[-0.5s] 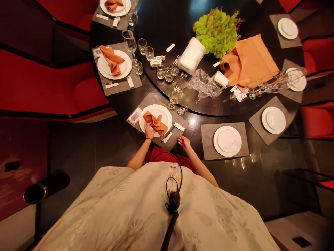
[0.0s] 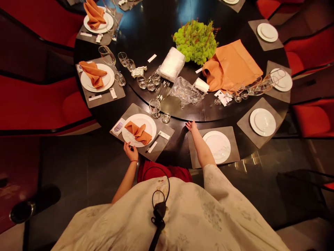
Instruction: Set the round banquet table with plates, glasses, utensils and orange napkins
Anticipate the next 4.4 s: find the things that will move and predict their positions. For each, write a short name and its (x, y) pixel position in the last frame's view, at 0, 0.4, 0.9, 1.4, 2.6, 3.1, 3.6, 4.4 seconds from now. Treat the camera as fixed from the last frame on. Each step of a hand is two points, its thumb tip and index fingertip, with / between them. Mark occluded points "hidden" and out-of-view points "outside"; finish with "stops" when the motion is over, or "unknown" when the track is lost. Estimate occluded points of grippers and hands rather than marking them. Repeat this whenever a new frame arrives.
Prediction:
round black turntable: (188, 50) (192, 58) (198, 59) (199, 58) (197, 64) stops
small clear glass jug: hidden hidden hidden hidden (180, 108) (199, 129) (214, 142) (229, 128)
left hand: (136, 146)/(132, 141) (172, 147)/(170, 142) (190, 129)/(190, 125) (187, 130)/(186, 123) (182, 109)/(176, 111) (199, 130)/(191, 128) (214, 144)/(206, 140) (230, 140)/(230, 134)
right hand: (193, 121)/(190, 121) (196, 120)/(193, 120) (210, 121)/(207, 119) (228, 121)/(226, 119) unknown

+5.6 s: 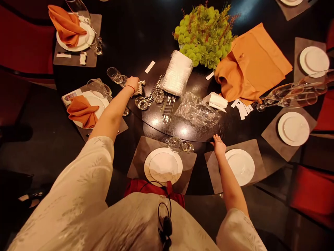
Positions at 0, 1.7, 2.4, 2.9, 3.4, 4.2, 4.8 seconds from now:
white ceramic chopstick rest: hidden (176, 173) (186, 164) stops
pair of black chopsticks: hidden (192, 177) (199, 172) (198, 169) (197, 169) (165, 182) (166, 182)
right hand: (213, 142)/(213, 135) (183, 179)/(181, 181) (192, 167)/(190, 167) (192, 166)/(191, 164) (193, 170)/(192, 168) (167, 179)/(165, 177) (169, 182)/(167, 177)

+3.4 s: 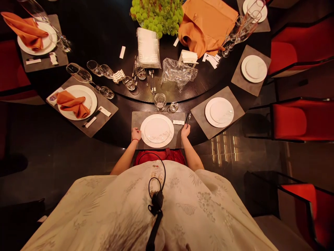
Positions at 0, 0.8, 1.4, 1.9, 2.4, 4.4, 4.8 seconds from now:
pair of black chopsticks: (187, 121) (163, 133) (165, 134) (175, 127) (175, 133) stops
right hand: (185, 125)/(185, 125) (165, 133)/(163, 135) (167, 134)/(165, 132) (172, 132)/(171, 132) (175, 135)/(176, 136) (174, 138)/(176, 135) (176, 138)/(178, 135)

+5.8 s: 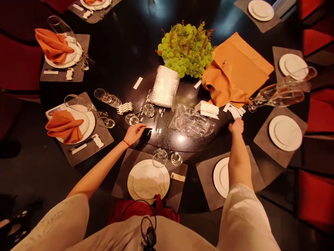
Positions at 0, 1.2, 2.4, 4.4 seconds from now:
small white toothpick packet: (235, 114) (200, 190) (175, 204) hidden
plastic bag of wet wipes: (165, 87) (165, 87) (165, 87) (84, 162)
left hand: (144, 128)/(147, 127) (119, 104)/(113, 95) (127, 167)/(130, 162) outside
right hand: (229, 124)/(234, 119) (198, 190)/(199, 189) (180, 203)/(178, 198) (149, 211)/(149, 203)

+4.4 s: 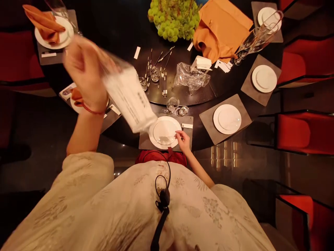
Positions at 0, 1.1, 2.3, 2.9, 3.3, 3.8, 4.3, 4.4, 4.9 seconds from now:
plastic bag of wet wipes: (129, 96) (138, 149) (135, 148) (138, 147) (134, 151) (127, 149) (117, 145) stops
white wet wipe packet with purple print: hidden hidden hidden hidden hidden (154, 128) (145, 132) (144, 131) (138, 134)
left hand: (83, 48)/(100, 52) (132, 131)/(136, 135) (126, 147)/(121, 153) (131, 144)/(128, 142) (125, 141)/(127, 139) (104, 148)/(109, 151) (127, 133)/(129, 136) (128, 131)/(129, 133) (133, 127)/(127, 126)
right hand: (177, 134)/(174, 132) (136, 143)/(135, 144) (139, 151)/(148, 154) (141, 154)/(134, 151) (132, 153)/(126, 153) (151, 125)/(155, 122) (143, 132)/(146, 129) (142, 132)/(146, 130) (136, 135)/(138, 136)

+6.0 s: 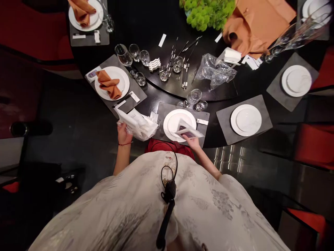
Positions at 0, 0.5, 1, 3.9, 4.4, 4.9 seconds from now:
plastic bag of wet wipes: (142, 125) (177, 120) (192, 121) (199, 129) (196, 130) (202, 131)
white wet wipe packet with purple print: (185, 130) (236, 100) (217, 113) (226, 133) (226, 138) (230, 133)
white wet wipe packet with purple print: (193, 130) (246, 95) (231, 88) stops
white wet wipe packet: (127, 119) (161, 116) (174, 119) (183, 120) (181, 122) (188, 123)
left hand: (125, 120)/(124, 119) (162, 111)/(154, 105) (174, 112)/(168, 110) (189, 114)/(189, 110) (178, 113)/(186, 109) (189, 115)/(189, 115)
right hand: (183, 135)/(183, 132) (238, 96)/(235, 96) (218, 115)/(214, 116) (223, 139)/(229, 134) (233, 138)/(230, 137) (226, 133)/(233, 130)

